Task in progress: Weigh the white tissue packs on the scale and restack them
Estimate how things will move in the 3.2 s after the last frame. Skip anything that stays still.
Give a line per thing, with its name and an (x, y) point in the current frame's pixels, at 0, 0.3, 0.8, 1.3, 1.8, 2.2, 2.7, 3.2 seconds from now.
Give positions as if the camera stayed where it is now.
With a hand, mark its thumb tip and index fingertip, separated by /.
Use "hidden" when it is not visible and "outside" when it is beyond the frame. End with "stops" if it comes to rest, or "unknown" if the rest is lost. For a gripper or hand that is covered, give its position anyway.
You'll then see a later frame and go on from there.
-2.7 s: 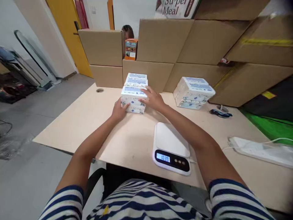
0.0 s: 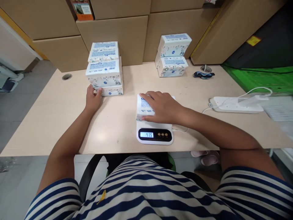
white Manhua tissue pack: (152, 108) (153, 108) (160, 107) (162, 107) (162, 107) (162, 107) (162, 107) (156, 108)
left hand: (103, 88)/(100, 85) (103, 89)/(100, 85) (93, 88)/(81, 76) (105, 99)/(88, 79) (133, 123)/(132, 97) (135, 124)/(132, 96) (136, 124)/(133, 97) (137, 128)/(135, 99)
right hand: (142, 118)/(140, 95) (143, 118)/(141, 95) (160, 120)/(157, 91) (211, 99)/(187, 77) (203, 110)/(192, 84) (203, 108)/(193, 83) (205, 111)/(195, 83) (161, 122)/(167, 98)

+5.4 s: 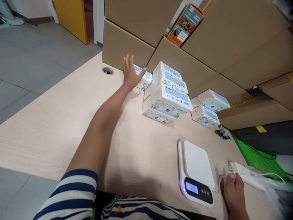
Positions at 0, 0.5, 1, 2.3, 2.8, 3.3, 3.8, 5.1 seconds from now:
white Manhua tissue pack: hidden hidden hidden (202, 125) (208, 148) (201, 150) (209, 155) (212, 152)
right hand: (228, 171)/(233, 172) (232, 172)/(232, 169) (235, 172)/(232, 168) (200, 135)/(204, 113) (220, 169)/(209, 133) (209, 168)/(200, 136) (219, 179)/(207, 137) (261, 170)/(259, 146)

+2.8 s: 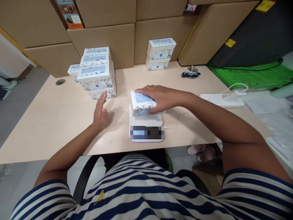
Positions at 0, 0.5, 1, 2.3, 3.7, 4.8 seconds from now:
white Manhua tissue pack: (146, 103) (145, 106) (148, 108) (150, 104) hidden (71, 64)
left hand: (104, 111)/(106, 94) (110, 116)/(112, 97) (111, 117)/(114, 97) (112, 112)/(116, 96) (127, 121)/(129, 112) (125, 122)/(128, 112)
right hand: (149, 114)/(134, 91) (146, 118)/(131, 98) (143, 122)/(134, 95) (180, 98)/(181, 77) unknown

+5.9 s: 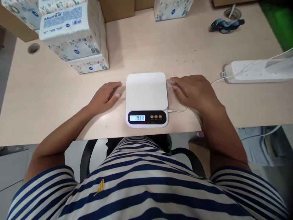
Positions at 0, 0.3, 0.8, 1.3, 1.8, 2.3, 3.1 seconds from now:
white Manhua tissue pack: hidden hidden outside outside (152, 12) (144, 89) (145, 89)
left hand: (120, 96)/(122, 84) (121, 96)/(122, 84) (110, 87)/(114, 80) (106, 86)/(113, 83) (110, 87)/(116, 82) (112, 89)/(118, 83) (120, 103)/(128, 90)
right hand: (174, 86)/(168, 79) (174, 88)/(169, 77) outside (151, 6)/outside (152, 44)/outside (142, 104)/(132, 70) (141, 105)/(131, 69)

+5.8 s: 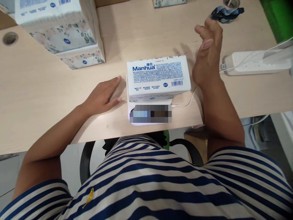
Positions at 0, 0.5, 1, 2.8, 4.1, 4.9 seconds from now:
white Manhua tissue pack: (158, 78) (158, 78) (158, 78) (46, 51) (27, 44) (27, 44)
white Manhua tissue pack: (169, 3) (169, 3) (169, 3) hidden hidden (156, 71)
left hand: (121, 101)/(125, 76) (121, 101)/(125, 76) (120, 102)/(121, 76) (46, 75)/(42, 66) (49, 69)/(38, 65) (49, 64)/(36, 60)

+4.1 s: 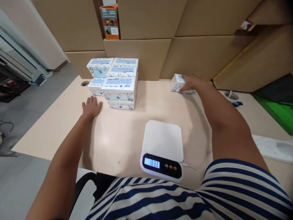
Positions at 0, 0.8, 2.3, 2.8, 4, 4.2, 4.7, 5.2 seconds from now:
white Manhua tissue pack: hidden (176, 128) (177, 134) (177, 134) (148, 134) (88, 118) (92, 84) (99, 79)
left hand: (101, 102)/(96, 97) (102, 99)/(96, 95) (133, 121)/(140, 109) (133, 117)/(141, 107) (140, 164)/(129, 108) (88, 141)/(46, 99) (70, 121)/(62, 117) (71, 121)/(65, 117)

